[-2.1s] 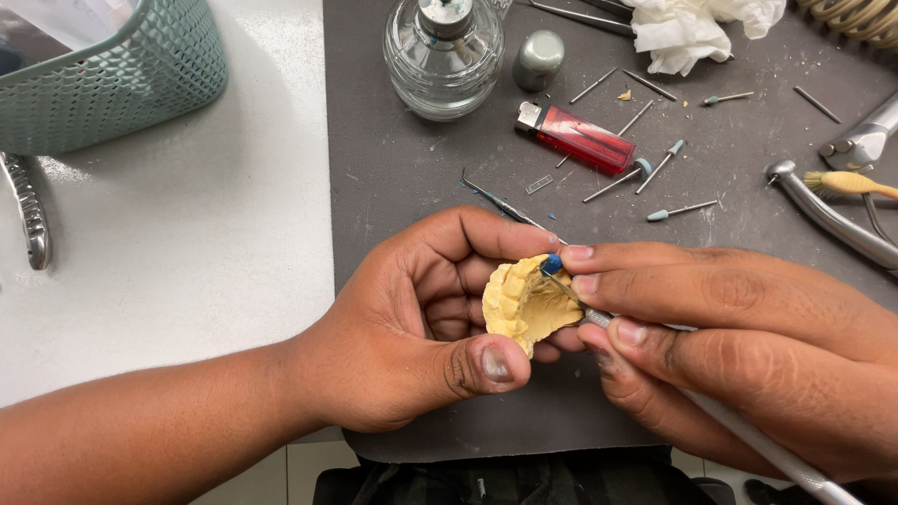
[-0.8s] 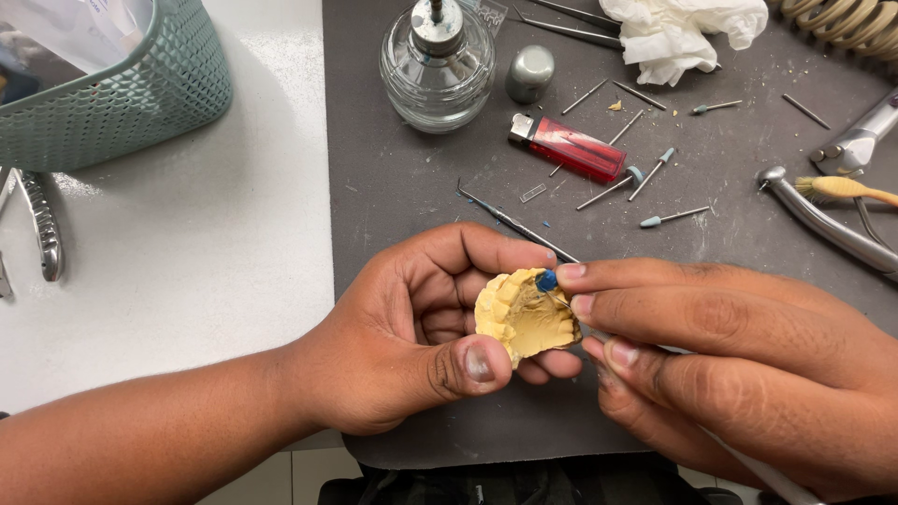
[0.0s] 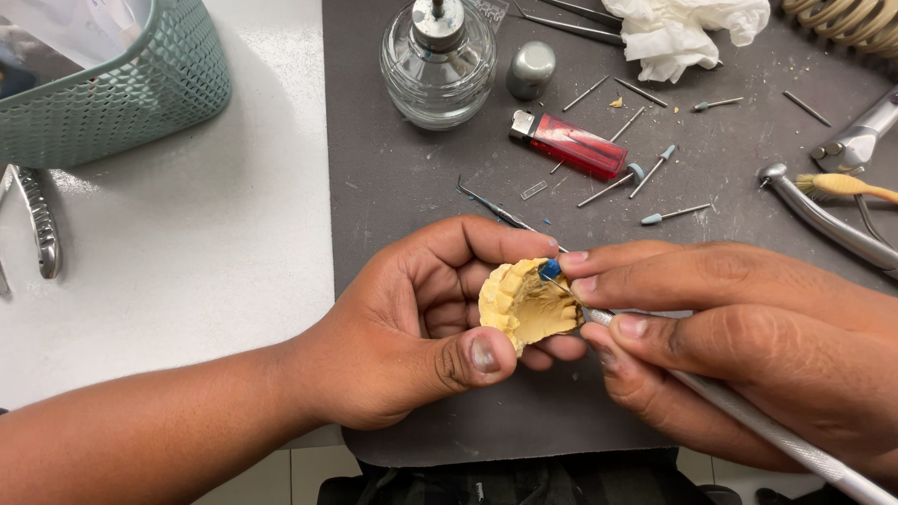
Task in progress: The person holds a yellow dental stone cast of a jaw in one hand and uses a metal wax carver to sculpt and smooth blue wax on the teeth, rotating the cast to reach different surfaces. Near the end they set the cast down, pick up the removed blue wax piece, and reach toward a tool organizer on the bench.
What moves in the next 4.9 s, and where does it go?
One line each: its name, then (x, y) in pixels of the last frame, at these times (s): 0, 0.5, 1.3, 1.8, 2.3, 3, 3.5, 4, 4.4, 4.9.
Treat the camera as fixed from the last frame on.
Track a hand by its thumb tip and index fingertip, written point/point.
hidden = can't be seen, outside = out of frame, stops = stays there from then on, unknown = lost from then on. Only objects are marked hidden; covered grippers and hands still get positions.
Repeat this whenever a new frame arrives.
yellow dental cast with blue wax tooth: (528, 303) (524, 305) (532, 307) (533, 309) (524, 304) (505, 322) (503, 328) stops
metal wax carving knife: (721, 396) (720, 398) (745, 385) (760, 392) (773, 372) (739, 403) (737, 406) (735, 407) (738, 412) (743, 412)
left hand: (506, 339)/(550, 258) (502, 338)/(550, 260) (505, 336)/(558, 262) (497, 341)/(551, 256) (471, 286)/(554, 249) (475, 266)/(570, 249) (486, 249)/(572, 259) stops
right hand: (609, 345)/(628, 318) (600, 339)/(629, 323) (623, 350)/(663, 336) (630, 329)/(616, 292) (657, 350)/(698, 313) (629, 375)/(652, 343) (621, 377)/(642, 353) (615, 385)/(643, 364) stops

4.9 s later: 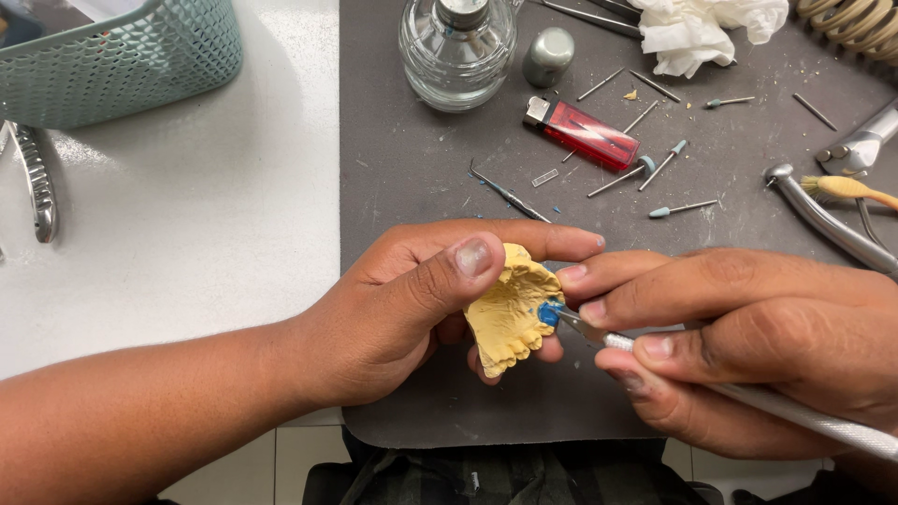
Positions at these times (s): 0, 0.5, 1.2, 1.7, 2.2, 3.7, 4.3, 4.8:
metal wax carving knife: (744, 391) (740, 401) (735, 405) (737, 393) (732, 401) (742, 397) (748, 409) (747, 406)
left hand: (501, 227)/(582, 245) (499, 224)/(581, 243) (502, 228)/(582, 247) (498, 231)/(581, 248) (495, 228)/(580, 245) (497, 234)/(582, 249) (483, 236)/(585, 249) (477, 233)/(586, 248)
right hand: (622, 372)/(650, 343) (617, 374)/(648, 352) (610, 374)/(628, 351) (617, 370)/(648, 343) (616, 369)/(639, 352) (619, 370)/(650, 347) (632, 382)/(652, 357) (631, 383)/(652, 357)

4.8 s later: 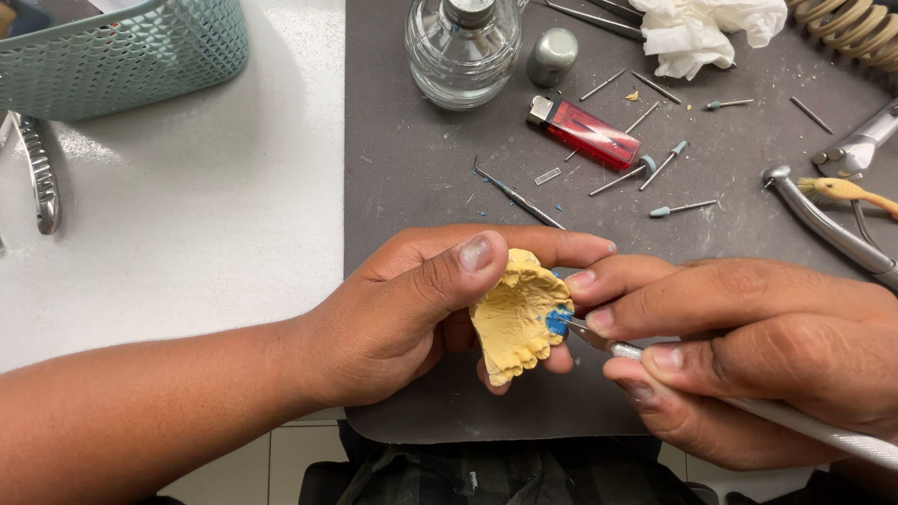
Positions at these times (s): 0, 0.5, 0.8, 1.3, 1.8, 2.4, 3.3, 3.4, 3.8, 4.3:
yellow dental cast with blue wax tooth: (521, 316) (520, 321) (519, 320) (519, 321) (518, 323) (526, 322) (525, 325) (516, 319) (497, 320) (550, 298)
metal wax carving knife: (749, 403) (751, 412) (749, 410) (747, 407) (729, 421) (735, 409) (753, 410) (776, 392) (716, 366) (754, 377)
left hand: (491, 231)/(593, 248) (491, 238)/(593, 250) (495, 236)/(593, 250) (505, 240)/(591, 252) (507, 241)/(591, 253) (504, 277)/(592, 251) (494, 280)/(589, 250) (488, 264)/(583, 250) (461, 236)/(580, 216) (517, 330)/(581, 222)
right hand: (635, 380)/(658, 355) (638, 380)/(654, 356) (639, 387)/(663, 361) (639, 383)/(662, 354) (609, 372)/(592, 359) (628, 379)/(655, 357) (641, 382)/(679, 358) (639, 350)/(686, 325) (636, 299)/(670, 298) (646, 322)/(690, 289)

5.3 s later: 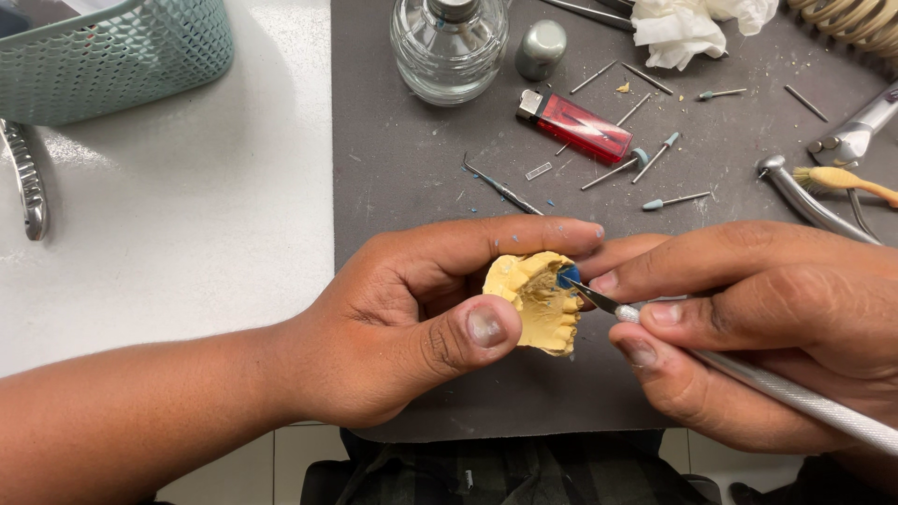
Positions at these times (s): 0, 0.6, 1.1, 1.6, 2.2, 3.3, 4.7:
yellow dental cast with blue wax tooth: (535, 300) (535, 305) (531, 310) (527, 312) (529, 316) (529, 327) (540, 326)
metal wax carving knife: (744, 370) (748, 381) (743, 378) (739, 382) (750, 375) (748, 394) (755, 407)
left hand: (506, 308)/(584, 239) (499, 301)/(586, 237) (496, 305)/(588, 242) (493, 305)/(585, 242) (491, 307)/(587, 245) (495, 326)/(588, 257) (500, 381)/(588, 258)
right hand: (641, 323)/(674, 301) (643, 338)/(672, 310) (639, 335)/(666, 314) (628, 348)/(662, 329) (633, 345)/(676, 324) (627, 370)/(658, 351) (643, 360)/(683, 338)

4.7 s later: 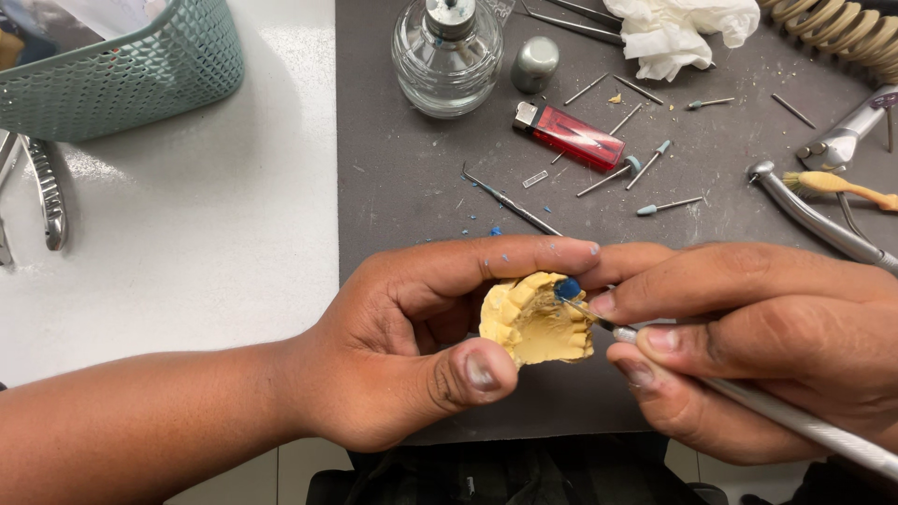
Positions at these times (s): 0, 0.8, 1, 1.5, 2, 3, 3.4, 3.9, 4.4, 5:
yellow dental cast with blue wax tooth: (537, 320) (539, 358) (539, 361) (538, 365) (536, 365) (540, 361) (539, 355) (553, 377) (526, 278) (550, 212)
metal wax carving knife: (739, 393) (684, 444) (682, 447) (678, 447) (678, 445) (685, 439) (720, 424) (733, 409) (808, 286) (839, 238)
left hand: (500, 367)/(581, 258) (529, 457)/(524, 313) (532, 465)/(531, 309) (528, 469)/(532, 305) (525, 465)/(533, 315) (534, 457)/(546, 305) (548, 454)/(562, 286) (555, 472)/(601, 279) (554, 332)/(545, 231) (568, 191)/(548, 199)
right hand: (636, 354)/(671, 331) (591, 407)/(625, 376) (593, 411)/(620, 380) (597, 426)/(619, 387) (592, 423)/(615, 392) (596, 411)/(618, 385) (621, 394)/(649, 365) (608, 347)/(649, 331) (673, 258)/(709, 244) (745, 221)/(712, 212)

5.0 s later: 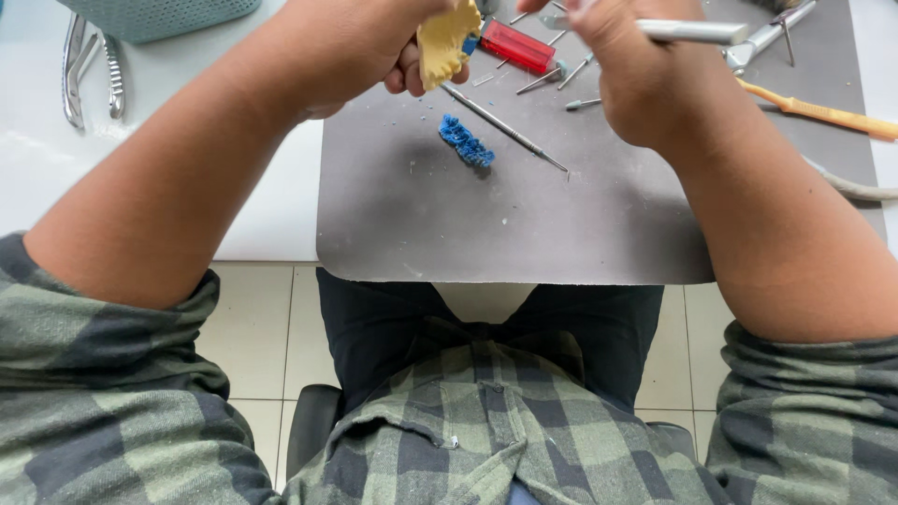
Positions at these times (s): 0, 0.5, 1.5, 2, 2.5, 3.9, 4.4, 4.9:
yellow dental cast with blue wax tooth: (448, 39) (391, 41) (413, 20) (396, 76) (428, 56) (458, 59) (449, 38) (446, 26)
metal wax carving knife: (631, 28) (551, 80) outside (532, 32) outside (581, 22) (594, 41) (592, 38)
left hand: (450, 8)/(452, 38) outside/(424, 35) (379, 14)/outside (377, 2)/(442, 23) (396, 8)/(462, 8) (419, 34)/(481, 40) (415, 7)/(478, 29) (440, 68)/(470, 3)
right hand: (566, 19)/(549, 20) (485, 76)/(497, 51) outside outside outside (560, 11)/outside (541, 53)/(552, 0) (550, 57)/(556, 6)

